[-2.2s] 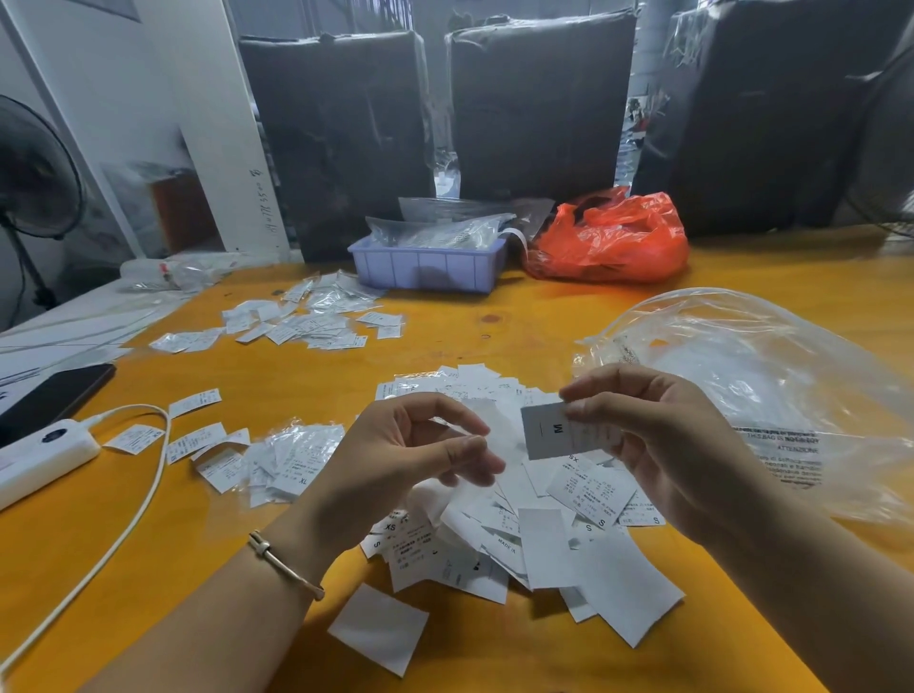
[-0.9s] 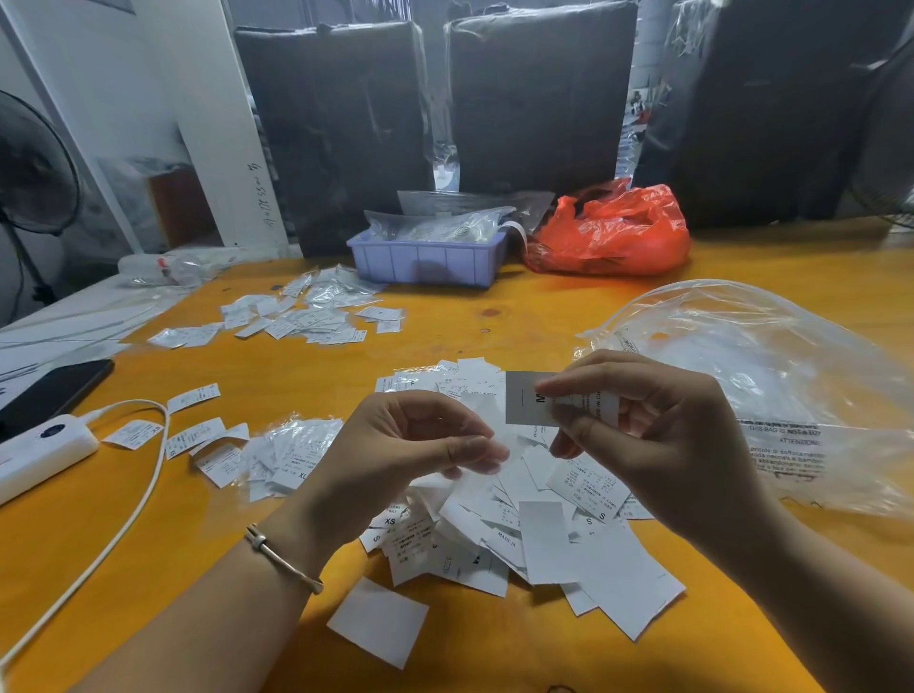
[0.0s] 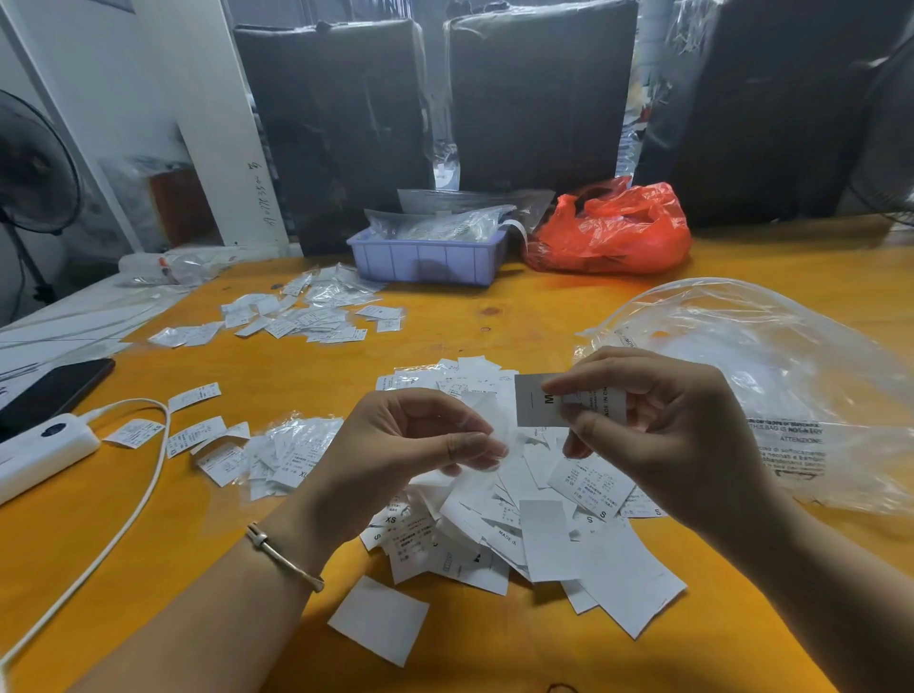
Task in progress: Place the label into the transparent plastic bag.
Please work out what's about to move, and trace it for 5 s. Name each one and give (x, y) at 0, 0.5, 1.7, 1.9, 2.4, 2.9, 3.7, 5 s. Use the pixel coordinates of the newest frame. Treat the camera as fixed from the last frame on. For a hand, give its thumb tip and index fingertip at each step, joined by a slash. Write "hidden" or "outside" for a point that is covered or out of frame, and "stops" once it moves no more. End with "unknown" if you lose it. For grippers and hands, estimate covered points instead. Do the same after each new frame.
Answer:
white size M label: (567, 400) (558, 407) (527, 445) (525, 438) (477, 471) (470, 471) (493, 472) (434, 391)
small clear plastic sleeve: (484, 433) (484, 434) (483, 452) (484, 451) (477, 468) (470, 468) (493, 466) (431, 394)
left hand: (486, 440)/(491, 429) (488, 440)/(490, 431) (496, 451)/(498, 446) (496, 450)/(494, 443) (503, 446)/(498, 445) (495, 435)/(495, 437) (480, 439)/(491, 428) (420, 421)/(418, 414)
right hand: (571, 417)/(547, 394) (564, 420)/(542, 399) (525, 455)/(519, 409) (520, 450)/(531, 394) (514, 444)/(506, 420) (501, 464)/(500, 423) (521, 435)/(520, 413) (541, 408)/(541, 381)

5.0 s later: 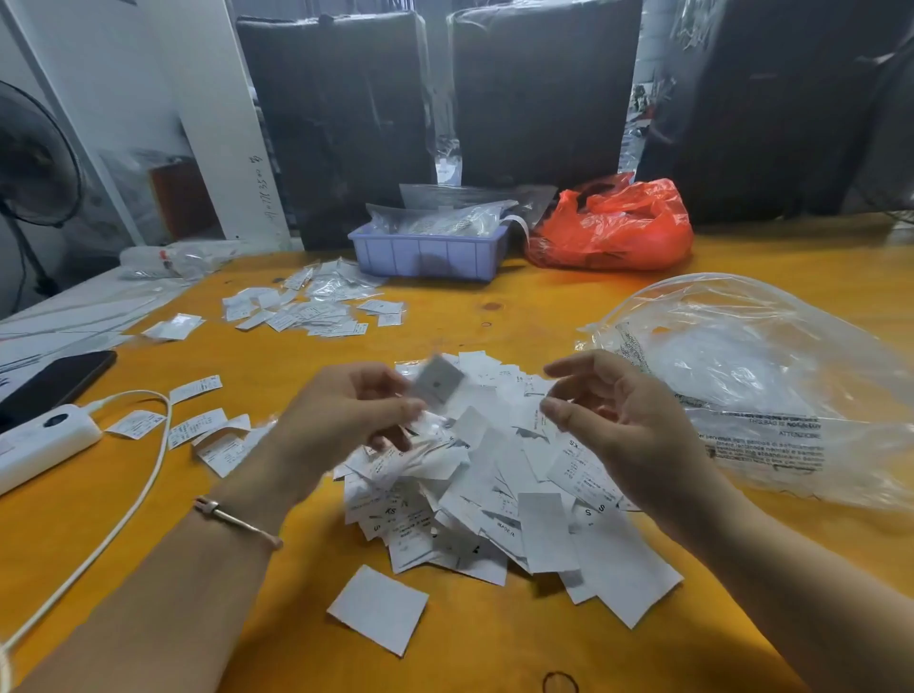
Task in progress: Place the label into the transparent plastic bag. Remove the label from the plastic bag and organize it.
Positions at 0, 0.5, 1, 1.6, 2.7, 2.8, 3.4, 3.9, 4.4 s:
small clear plastic sleeve: hidden hidden hidden hidden (676, 358) (675, 344) (505, 420) (499, 421) (453, 417)
left hand: (420, 414)/(418, 408) (308, 433)/(285, 418) (403, 404)/(414, 398) (406, 403)/(417, 400) (410, 404)/(422, 399) (411, 403)/(423, 398) (504, 414)/(500, 370) (490, 423)/(487, 431) (450, 398)/(450, 401)
right hand: (541, 402)/(541, 375) (576, 391)/(570, 371) (704, 401)/(704, 391) (706, 351)/(710, 347) (687, 343)/(698, 341) (685, 328)/(708, 335) (528, 433)/(514, 417) (531, 426)/(523, 421) (652, 343)/(650, 334)

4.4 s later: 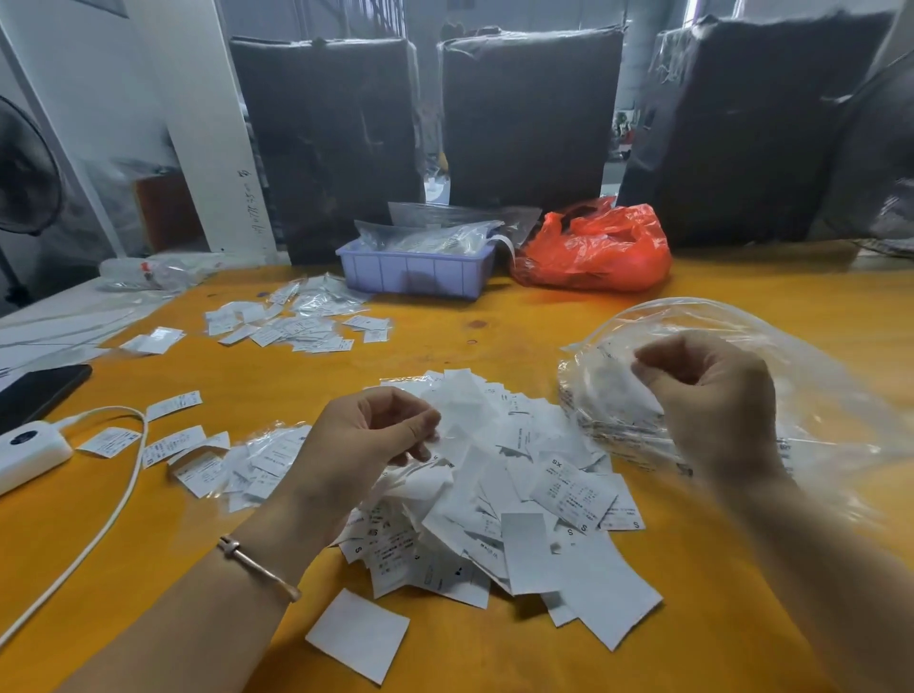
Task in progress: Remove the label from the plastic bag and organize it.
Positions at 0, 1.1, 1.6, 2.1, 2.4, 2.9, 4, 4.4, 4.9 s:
white printed garment label: (530, 552) (530, 552) (537, 553) (518, 462) (529, 429) (537, 407) (534, 404) (513, 438) (495, 440)
small clear plastic sleeve: (440, 436) (488, 440) (448, 433) (452, 437) (462, 443) (469, 447) (473, 454) (470, 457) (478, 448)
left hand: (437, 417)/(436, 419) (487, 442)/(492, 422) (445, 424)/(434, 429) (447, 419)/(451, 426) (455, 429)/(454, 436) (465, 435)/(471, 439) (477, 439)/(486, 446) stops
right hand: (633, 364)/(632, 355) (517, 438)/(520, 393) (510, 601)/(519, 527) (522, 448)/(528, 464) (545, 429)/(554, 436) (552, 398)/(554, 398) (553, 396)/(546, 395) (531, 424)/(518, 421) (534, 423)/(533, 398)

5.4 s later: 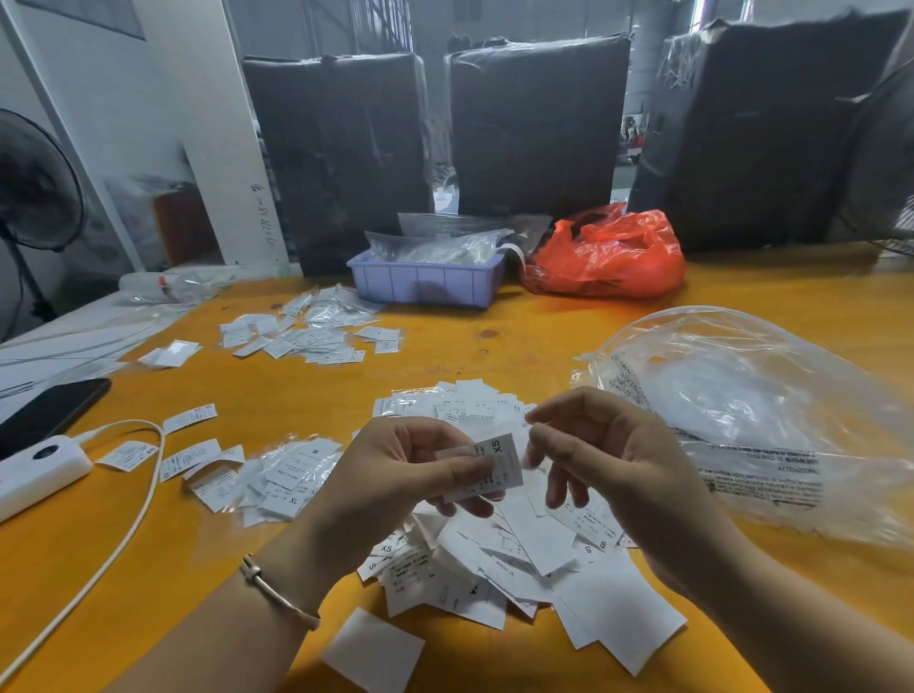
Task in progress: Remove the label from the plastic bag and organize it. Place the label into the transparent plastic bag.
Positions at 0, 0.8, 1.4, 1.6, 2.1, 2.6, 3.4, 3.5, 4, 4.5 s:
white printed garment label: (480, 469) (507, 462) (362, 426) hidden hidden hidden hidden hidden hidden hidden
small clear plastic sleeve: (480, 469) (507, 462) (362, 426) hidden hidden hidden hidden hidden hidden hidden
small clear plastic sleeve: hidden hidden hidden hidden hidden hidden (694, 339) (667, 349) (505, 483) (453, 457)
left hand: (491, 463)/(494, 467) (491, 474)/(494, 448) (329, 415)/(344, 419) (288, 422)/(287, 440) (326, 420)/(329, 400) (378, 427)/(392, 418) (399, 428)/(416, 418) (415, 425)/(427, 415) (502, 480)/(504, 482) (461, 443)/(443, 452)
right hand: (528, 436)/(528, 429) (542, 430)/(540, 445) (589, 406)/(584, 411) (620, 399)/(616, 406) (650, 418)/(681, 401) (670, 412)/(690, 417) (704, 335)/(713, 322) (673, 337)/(671, 333) (506, 454)/(511, 497) (527, 596)/(526, 504)

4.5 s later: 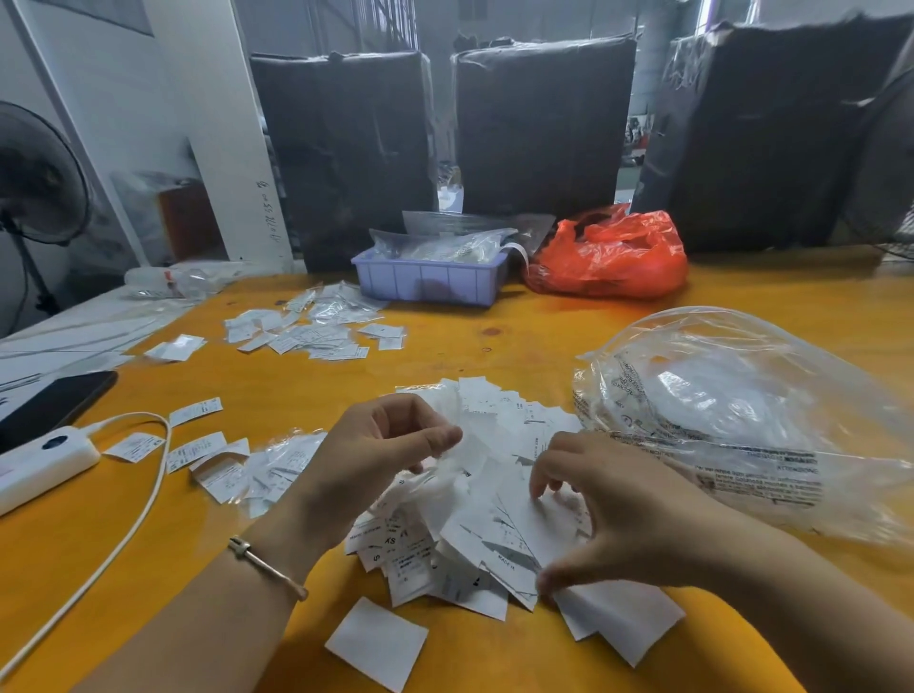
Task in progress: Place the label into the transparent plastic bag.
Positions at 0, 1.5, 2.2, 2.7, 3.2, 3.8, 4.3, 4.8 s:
white printed garment label: (541, 526) (545, 422) (535, 441) (543, 426) (541, 439) (540, 432) (528, 465) (553, 423)
small clear plastic sleeve: (457, 451) (487, 475) stops
left hand: (465, 437)/(447, 447) (489, 463)/(492, 469) stops
right hand: (529, 588)/(528, 499) (567, 415)/(581, 412) (559, 425)/(571, 428) (568, 415)/(578, 418) (565, 423)/(574, 422) (565, 416)/(572, 415) (551, 449)/(553, 444) (567, 415)/(571, 413)

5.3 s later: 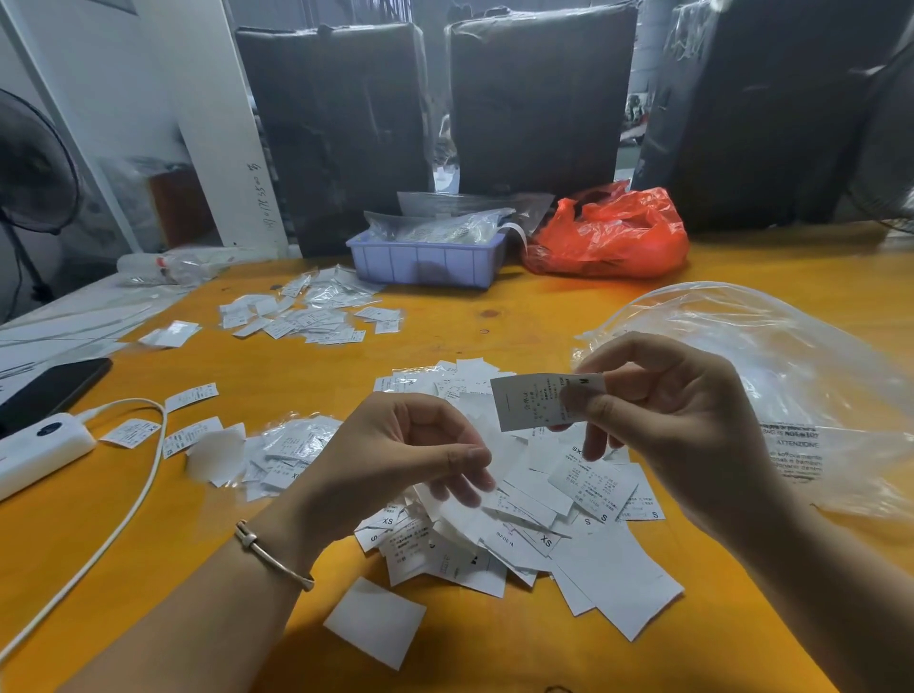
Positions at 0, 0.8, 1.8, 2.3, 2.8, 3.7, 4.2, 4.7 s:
white printed garment label: (546, 400) (523, 448) (574, 376) (548, 392) (537, 408) (542, 402) (547, 401) (535, 425)
left hand: (490, 452)/(487, 454) (488, 452)/(491, 456) (488, 443)/(491, 453) (490, 448)/(487, 447) (492, 450)/(488, 449) (489, 449)/(488, 448) (490, 438)/(489, 443) (475, 429)/(481, 437)
right hand: (566, 394)/(575, 394) (543, 432)/(549, 434) (590, 367)/(591, 369) (576, 378)/(570, 381) (564, 388)/(558, 391) (571, 387)/(567, 391) (571, 384)/(568, 390) (558, 412)/(556, 416)

